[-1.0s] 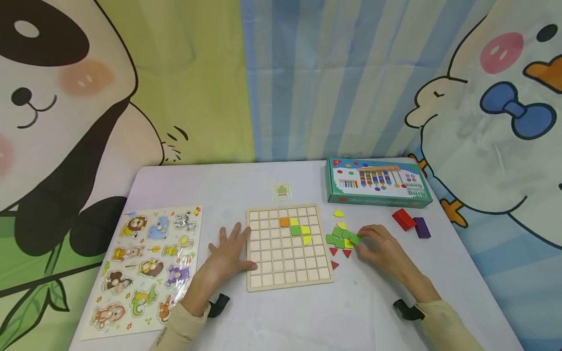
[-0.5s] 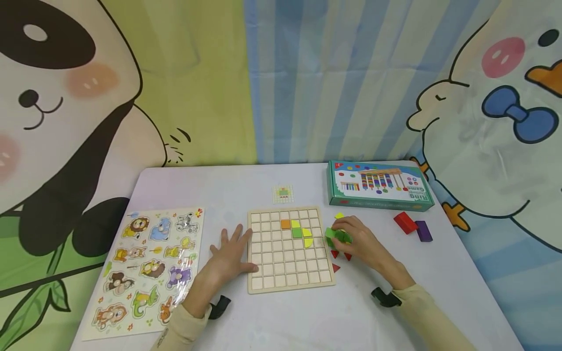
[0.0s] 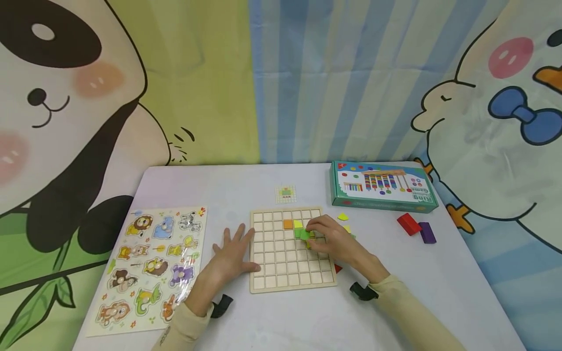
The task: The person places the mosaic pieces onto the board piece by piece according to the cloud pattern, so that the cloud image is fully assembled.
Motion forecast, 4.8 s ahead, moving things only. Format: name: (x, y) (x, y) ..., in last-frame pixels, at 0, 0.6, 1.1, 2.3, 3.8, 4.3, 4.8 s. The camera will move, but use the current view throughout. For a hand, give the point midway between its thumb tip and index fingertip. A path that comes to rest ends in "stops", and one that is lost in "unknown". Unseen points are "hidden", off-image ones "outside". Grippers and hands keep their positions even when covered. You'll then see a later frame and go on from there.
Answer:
right hand: (306, 240) (300, 246) (300, 246) (324, 235) (351, 241) stops

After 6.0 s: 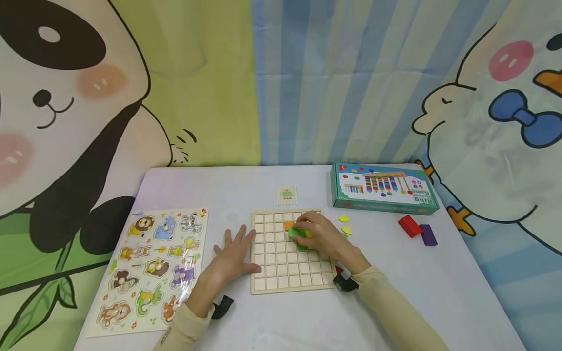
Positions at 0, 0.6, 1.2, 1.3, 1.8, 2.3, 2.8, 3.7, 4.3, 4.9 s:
green square tile: (345, 249) (345, 249) (345, 249) (345, 249) (345, 249) (345, 247) (345, 247) (338, 239) (303, 233) (292, 244)
right hand: (292, 236) (288, 238) (307, 232) (314, 232) (334, 239) (343, 251) (344, 253) (338, 245) (304, 237) (290, 247)

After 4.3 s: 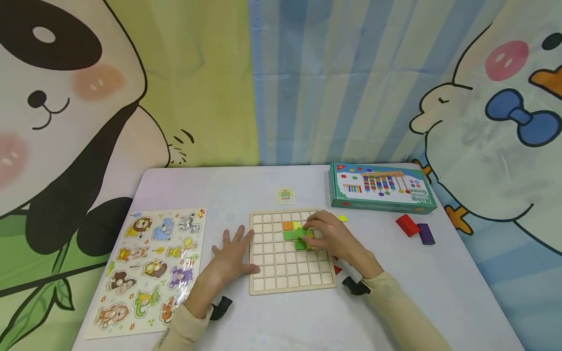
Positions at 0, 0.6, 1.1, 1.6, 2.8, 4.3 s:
green square tile: (301, 233) (290, 244) stops
right hand: (303, 237) (289, 247) (287, 250) (300, 244) (344, 225) (346, 224)

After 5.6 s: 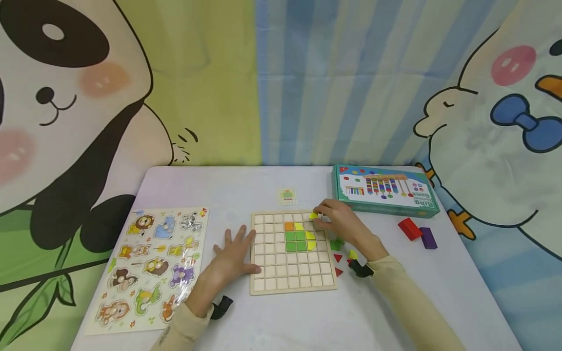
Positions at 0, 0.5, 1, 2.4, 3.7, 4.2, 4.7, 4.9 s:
yellow quarter-circle tile: (313, 215) (283, 223) (278, 227) stops
right hand: (312, 220) (281, 226) (277, 229) (313, 224) (345, 237) (340, 243) stops

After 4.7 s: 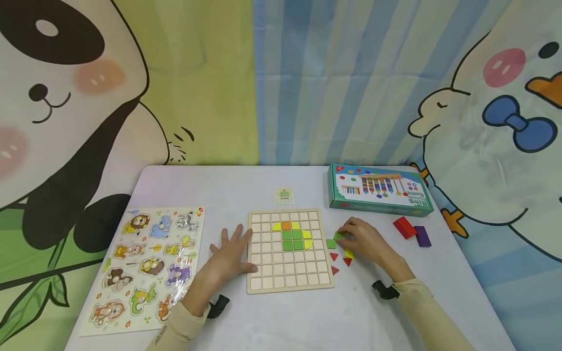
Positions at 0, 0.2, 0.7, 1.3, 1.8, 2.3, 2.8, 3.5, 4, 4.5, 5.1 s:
green square tile: (338, 237) (339, 236) (322, 227) (280, 232) (277, 236) stops
right hand: (336, 240) (335, 240) (318, 230) (277, 234) (273, 238) (273, 238) (284, 234) (314, 233) (328, 244) (331, 248) (332, 245)

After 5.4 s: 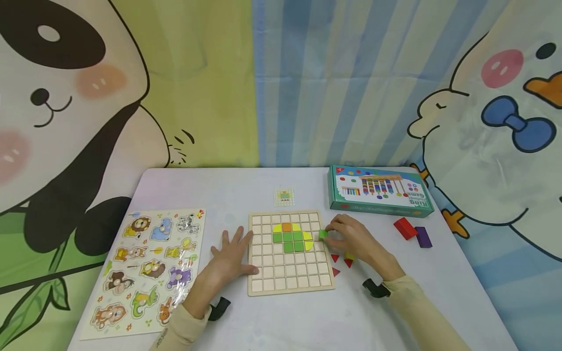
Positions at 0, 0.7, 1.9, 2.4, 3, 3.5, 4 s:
green square tile: (323, 234) (297, 237) (278, 247) stops
right hand: (324, 240) (288, 241) (276, 251) (281, 247) (302, 239) (329, 236) (343, 236)

